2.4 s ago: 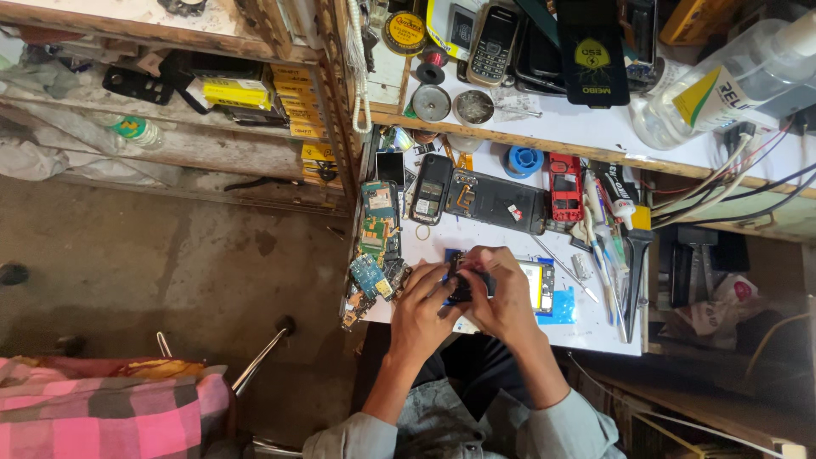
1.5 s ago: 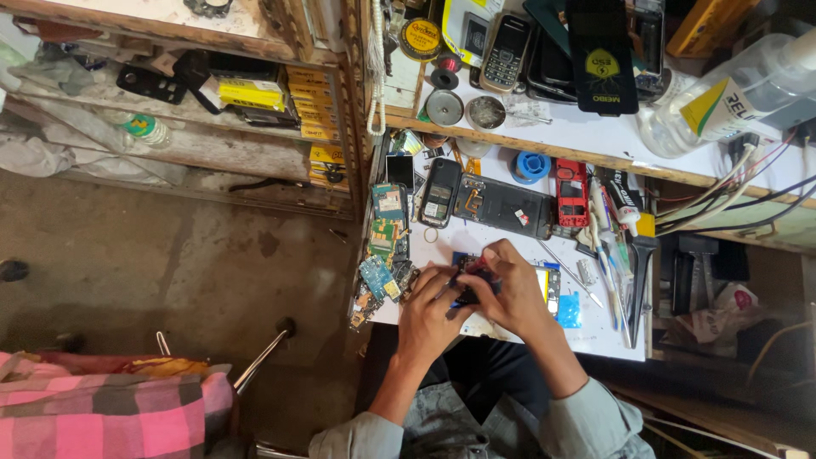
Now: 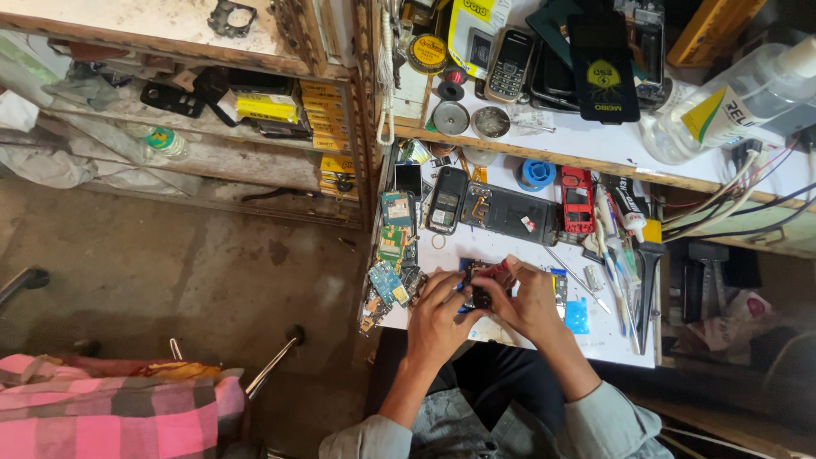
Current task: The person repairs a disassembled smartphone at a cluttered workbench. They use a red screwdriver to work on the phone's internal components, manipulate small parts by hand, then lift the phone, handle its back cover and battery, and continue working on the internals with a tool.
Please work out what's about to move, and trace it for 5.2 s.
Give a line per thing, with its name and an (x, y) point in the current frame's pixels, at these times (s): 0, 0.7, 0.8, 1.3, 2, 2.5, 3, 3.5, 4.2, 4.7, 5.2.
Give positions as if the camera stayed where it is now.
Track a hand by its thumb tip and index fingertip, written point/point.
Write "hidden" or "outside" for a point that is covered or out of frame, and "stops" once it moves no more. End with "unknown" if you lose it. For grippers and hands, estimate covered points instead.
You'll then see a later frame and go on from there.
red screwdriver: (492, 273) (485, 272) (486, 273) (482, 269) (483, 269) (489, 271) (571, 232) (554, 218) (567, 222) (554, 273) (550, 274)
right hand: (474, 273)/(484, 256) (467, 270)/(481, 238) (465, 272)/(479, 241) (453, 273)/(474, 241) (465, 267)/(470, 257) (463, 262)/(472, 250) (547, 205)/(626, 197) (532, 196)/(602, 176) (540, 198)/(611, 180) (534, 264)/(579, 245) (534, 265)/(576, 243)

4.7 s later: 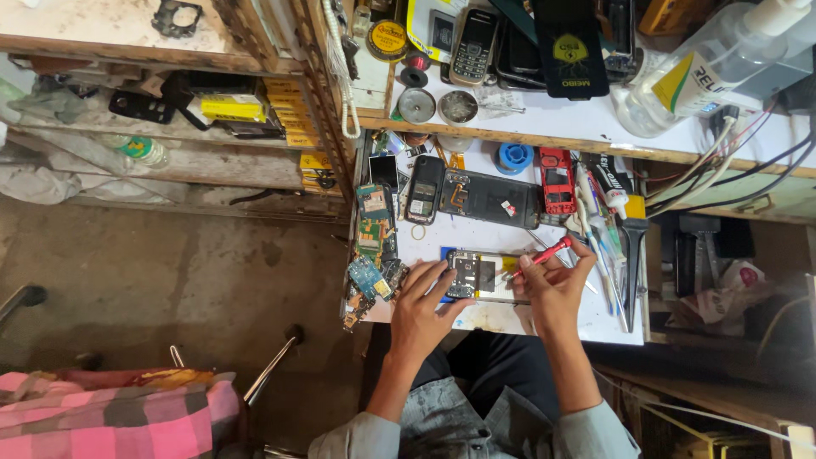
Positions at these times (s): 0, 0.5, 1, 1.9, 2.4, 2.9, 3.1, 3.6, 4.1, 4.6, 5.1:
red screwdriver: (541, 256) (536, 258) (535, 259) (535, 257) (535, 257) (536, 257) (536, 257) (508, 250) (497, 252) stops
left hand: (473, 300)/(454, 272) (472, 304)/(452, 275) (471, 305)/(451, 276) (471, 302)/(447, 273) (472, 303)/(447, 281) (469, 303)/(447, 283) stops
right hand: (520, 249)/(565, 226) (520, 249)/(561, 224) (518, 253)/(560, 227) (517, 252)/(559, 226) (518, 252)/(560, 225) (518, 255)/(560, 227) (518, 255)/(561, 228) (488, 247)/(532, 215) (477, 253)/(518, 221) (473, 255)/(510, 222) (473, 254)/(512, 222)

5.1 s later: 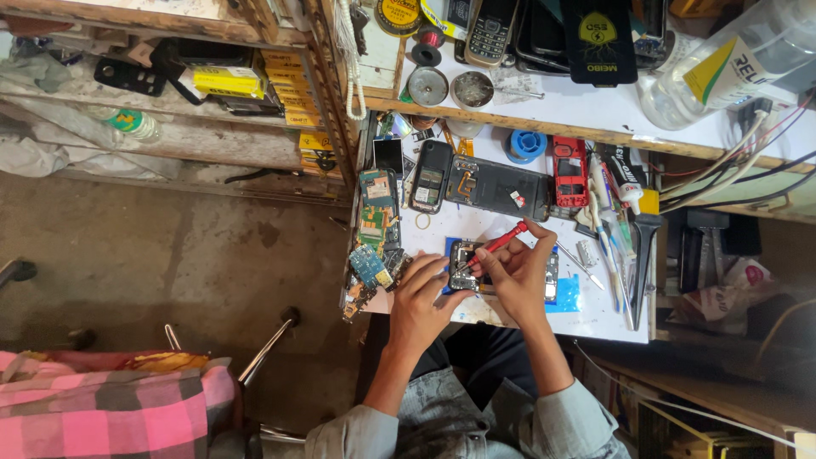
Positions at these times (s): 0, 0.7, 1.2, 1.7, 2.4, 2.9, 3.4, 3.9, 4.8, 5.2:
red screwdriver: (497, 244) (502, 245) (500, 258) (496, 260) (495, 260) (482, 268) (467, 274) (477, 270) stops
left hand: (472, 295)/(448, 278) (471, 294)/(449, 278) (469, 293)/(449, 277) (468, 294)/(448, 278) (451, 280)/(446, 279) (465, 293)/(452, 253) (470, 290)/(458, 256) (470, 289)/(460, 252) (477, 292)/(463, 251) (479, 292)/(465, 251)
right hand: (476, 244)/(518, 212) (482, 246)/(528, 212) (481, 258)/(527, 222) (476, 259)/(517, 225) (475, 263)/(518, 227) (468, 265)/(502, 242) (467, 288)/(463, 263) (468, 267)/(472, 255) (479, 274)/(468, 260) (477, 272)/(472, 248)

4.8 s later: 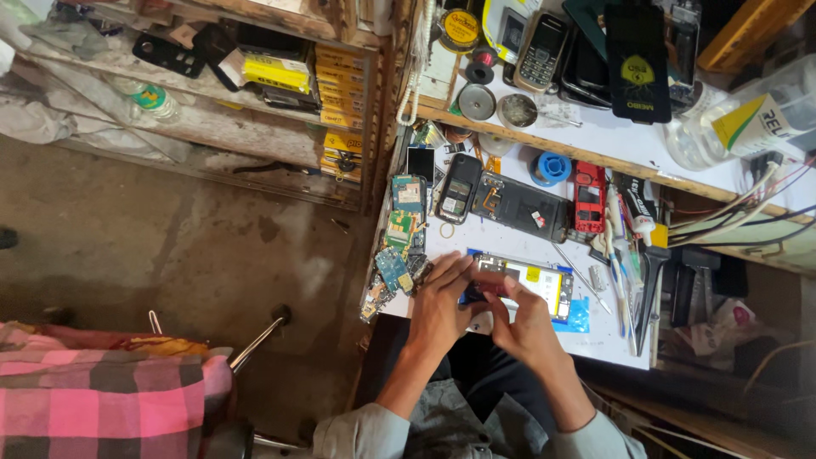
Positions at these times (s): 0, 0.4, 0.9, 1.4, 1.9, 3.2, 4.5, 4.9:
red screwdriver: (487, 287) (487, 283) (485, 279) (484, 287) (479, 284) (542, 277) (509, 206) (542, 214)
left hand: (482, 307)/(473, 265) (484, 306)/(474, 265) (482, 305)/(473, 263) (472, 300)/(472, 263) (473, 301)/(469, 264) (469, 311)/(453, 270) stops
right hand: (489, 289)/(479, 273) (488, 286)/(486, 262) (488, 281)/(481, 270) (464, 280)/(486, 272) (481, 286)/(478, 280) (532, 268)/(576, 261) (501, 195)/(534, 167) (535, 204)/(580, 182)

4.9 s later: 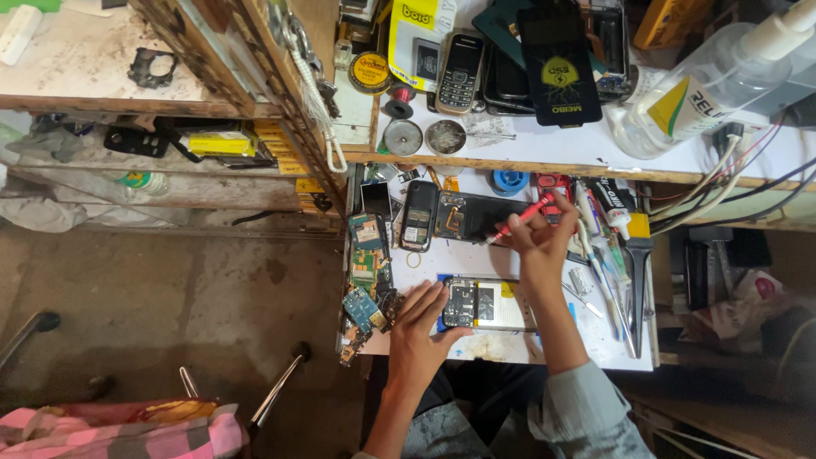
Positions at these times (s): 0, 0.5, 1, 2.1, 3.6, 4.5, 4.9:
red screwdriver: (520, 219) (533, 271) (515, 287) (512, 290) (517, 289) (522, 297) (491, 319)
left hand: (470, 331)/(445, 290) (467, 327)/(441, 288) (477, 312)/(471, 295) (471, 313)/(469, 309) (468, 313)/(466, 314) (462, 313)/(461, 304) (470, 321)/(461, 313)
right hand: (511, 211)/(553, 180) (521, 271)/(561, 246) (504, 280)/(548, 260) (495, 289)/(541, 263) (504, 284)/(547, 263) (514, 300)/(550, 272) (478, 327)/(471, 320)

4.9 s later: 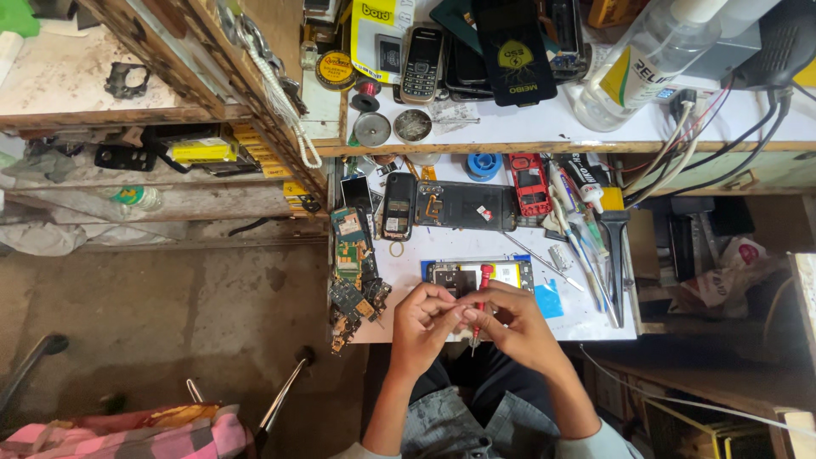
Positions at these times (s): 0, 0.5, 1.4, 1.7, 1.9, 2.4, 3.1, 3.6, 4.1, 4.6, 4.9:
red screwdriver: (481, 303) (507, 289) (522, 291) (519, 298) (515, 305) (524, 297) (520, 272) (500, 282) stops
left hand: (461, 308)/(452, 301) (460, 306)/(454, 301) (458, 306)/(462, 300) (458, 306)/(462, 300) (461, 309)/(463, 302) (466, 314)/(468, 306) (429, 313)/(431, 287) (451, 317)/(443, 296) (453, 312)/(445, 295) (457, 310)/(436, 273) (457, 309)/(440, 283)
right hand: (468, 313)/(461, 307) (492, 289)/(491, 296) (509, 300)/(563, 276) (504, 306)/(560, 288) (495, 311)/(548, 303) (502, 306)/(562, 281) (506, 272)/(559, 240) (485, 278)/(534, 245) (485, 279)/(532, 248) (484, 282)/(528, 253) (481, 284)/(525, 255)

